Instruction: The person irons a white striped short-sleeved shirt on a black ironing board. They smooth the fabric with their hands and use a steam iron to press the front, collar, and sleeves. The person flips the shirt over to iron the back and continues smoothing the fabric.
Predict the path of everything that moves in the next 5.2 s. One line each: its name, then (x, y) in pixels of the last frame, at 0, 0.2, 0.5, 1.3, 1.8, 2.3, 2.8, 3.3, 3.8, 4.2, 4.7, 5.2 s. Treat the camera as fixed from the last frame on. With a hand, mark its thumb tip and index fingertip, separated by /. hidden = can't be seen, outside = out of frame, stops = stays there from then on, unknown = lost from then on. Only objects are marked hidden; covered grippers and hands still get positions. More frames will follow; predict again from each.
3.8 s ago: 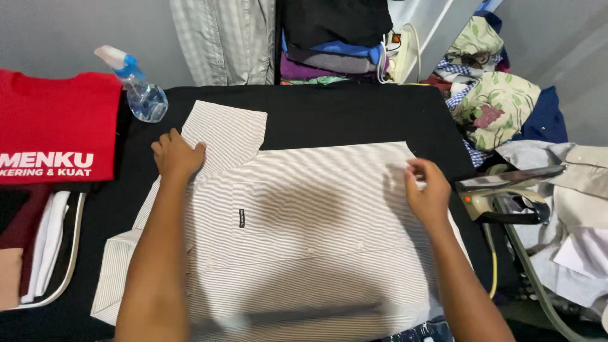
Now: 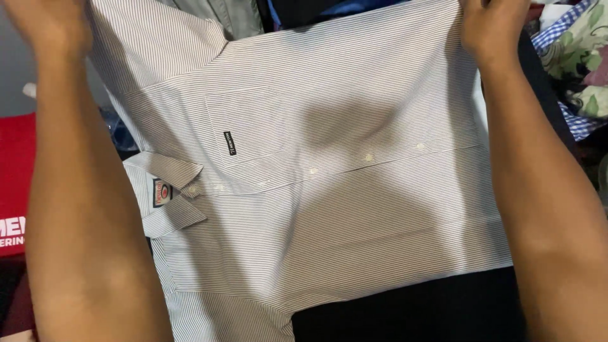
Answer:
white striped short-sleeved shirt: hidden (300, 173) (296, 173) (293, 187) (302, 186) (302, 199) (309, 199) (303, 207) (297, 207) (306, 201) (311, 201) (311, 201)

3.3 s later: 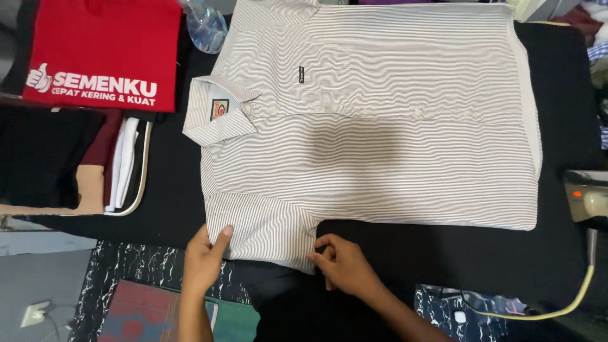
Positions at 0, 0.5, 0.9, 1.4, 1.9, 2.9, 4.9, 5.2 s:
white striped short-sleeved shirt: (353, 123) (348, 123) (355, 122) (366, 115) (366, 115) (362, 131) (410, 101) (410, 101)
left hand: (228, 228)/(229, 218) (219, 239)/(222, 240) (236, 257)/(219, 271) (294, 181)/(279, 157) (302, 187)/(272, 159) (215, 157)/(206, 162) (281, 171)/(271, 166) (385, 172)/(377, 133)
right hand: (310, 256)/(316, 251) (312, 261)/(317, 261) (317, 276)/(323, 267) (479, 173)/(496, 148) (500, 187)/(532, 158) (516, 217)/(539, 202) (540, 184)/(534, 177) (477, 157)/(508, 112)

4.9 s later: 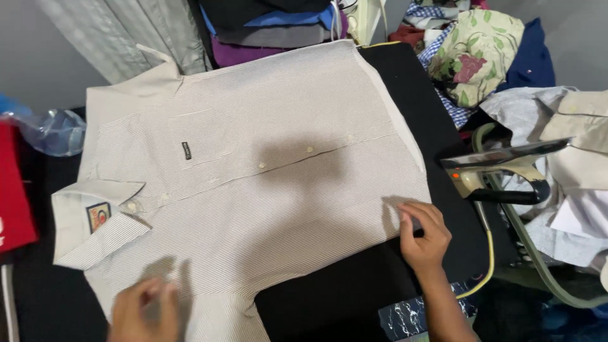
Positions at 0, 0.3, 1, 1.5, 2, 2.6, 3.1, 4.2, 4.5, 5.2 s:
steam iron with yellow cord: (500, 173) (500, 173) (500, 173) (500, 173) (500, 173) (500, 173) (500, 173) (423, 188) (435, 172) (434, 175)
left hand: (171, 282)/(159, 280) (287, 239)/(267, 203) (256, 241)/(233, 211) (240, 242)/(215, 219) (274, 231)/(256, 202) (275, 222)/(253, 191) (276, 223)/(254, 192) (282, 232)/(256, 197) (285, 234)/(258, 197) (285, 237)/(266, 201)
right hand: (405, 211)/(399, 207) (357, 199)/(365, 157) (358, 187)/(371, 150) (361, 190)/(381, 157) (373, 183)/(388, 155) (422, 218)/(430, 190) (541, 202)/(562, 200) (389, 163)/(412, 163) (410, 142)/(433, 148) (404, 145)/(429, 144)

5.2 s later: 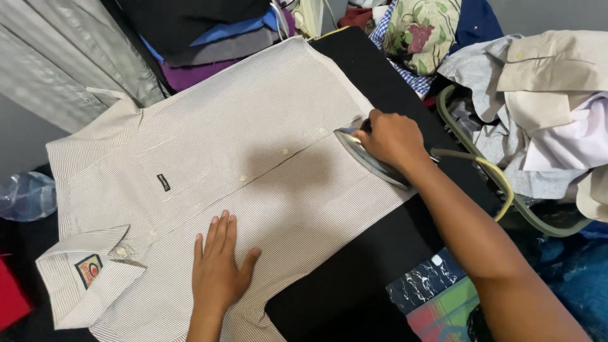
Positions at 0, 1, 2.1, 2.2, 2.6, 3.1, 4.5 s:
steam iron with yellow cord: (380, 157) (381, 184) (375, 218) (378, 220) (371, 234) (365, 231) (400, 167)
left hand: (259, 248)/(231, 216) (217, 283)/(185, 256) (301, 311)/(272, 260) (298, 314)/(269, 264) (280, 321)/(259, 276) (320, 271)/(285, 233) (270, 261)/(225, 233)
right hand: (353, 132)/(376, 128) (363, 175)/(381, 168) (369, 240)/(392, 234) (375, 241)/(395, 240) (352, 262)/(375, 260) (340, 251)/(359, 247) (341, 144)/(363, 139)

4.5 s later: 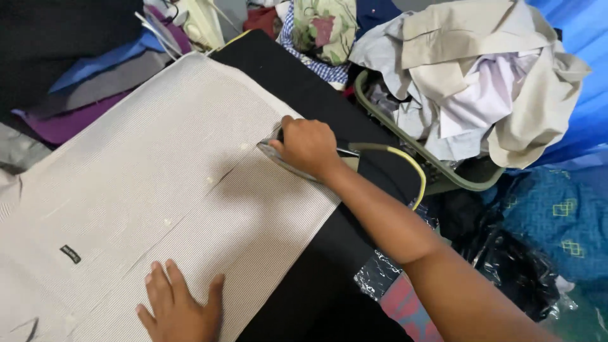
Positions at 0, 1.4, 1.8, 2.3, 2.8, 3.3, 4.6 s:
steam iron with yellow cord: (304, 160) (269, 183) (254, 194) (228, 207) (205, 235) (194, 245) (122, 334)
left hand: (222, 278)/(167, 264) outside outside outside outside outside outside
right hand: (268, 143)/(290, 132) (232, 172)/(254, 169) (223, 202)/(238, 187) (194, 212)/(211, 199) (167, 254)/(187, 239) (146, 256)/(166, 241) outside

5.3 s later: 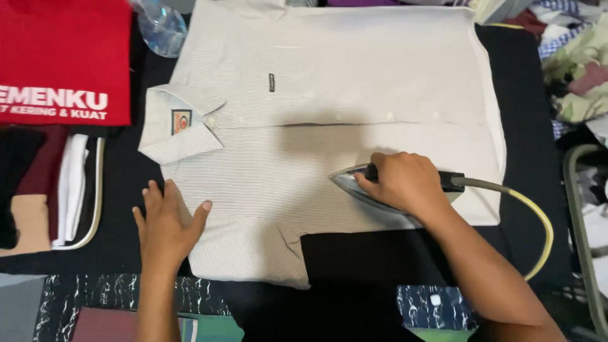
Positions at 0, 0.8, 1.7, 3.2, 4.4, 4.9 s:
steam iron with yellow cord: (394, 187) (478, 209) (430, 211) (402, 201) (478, 154) (486, 166)
left hand: (209, 205)/(168, 182) (381, 241)/(376, 197) (342, 250)/(330, 213) (323, 257)/(317, 228) (318, 170)/(296, 138) (342, 168)/(321, 129)
right hand: (359, 178)/(378, 173) (444, 199)/(464, 197) (393, 214)/(413, 218) (369, 193)/(389, 198) (446, 133)/(461, 138) (455, 155)/(475, 153)

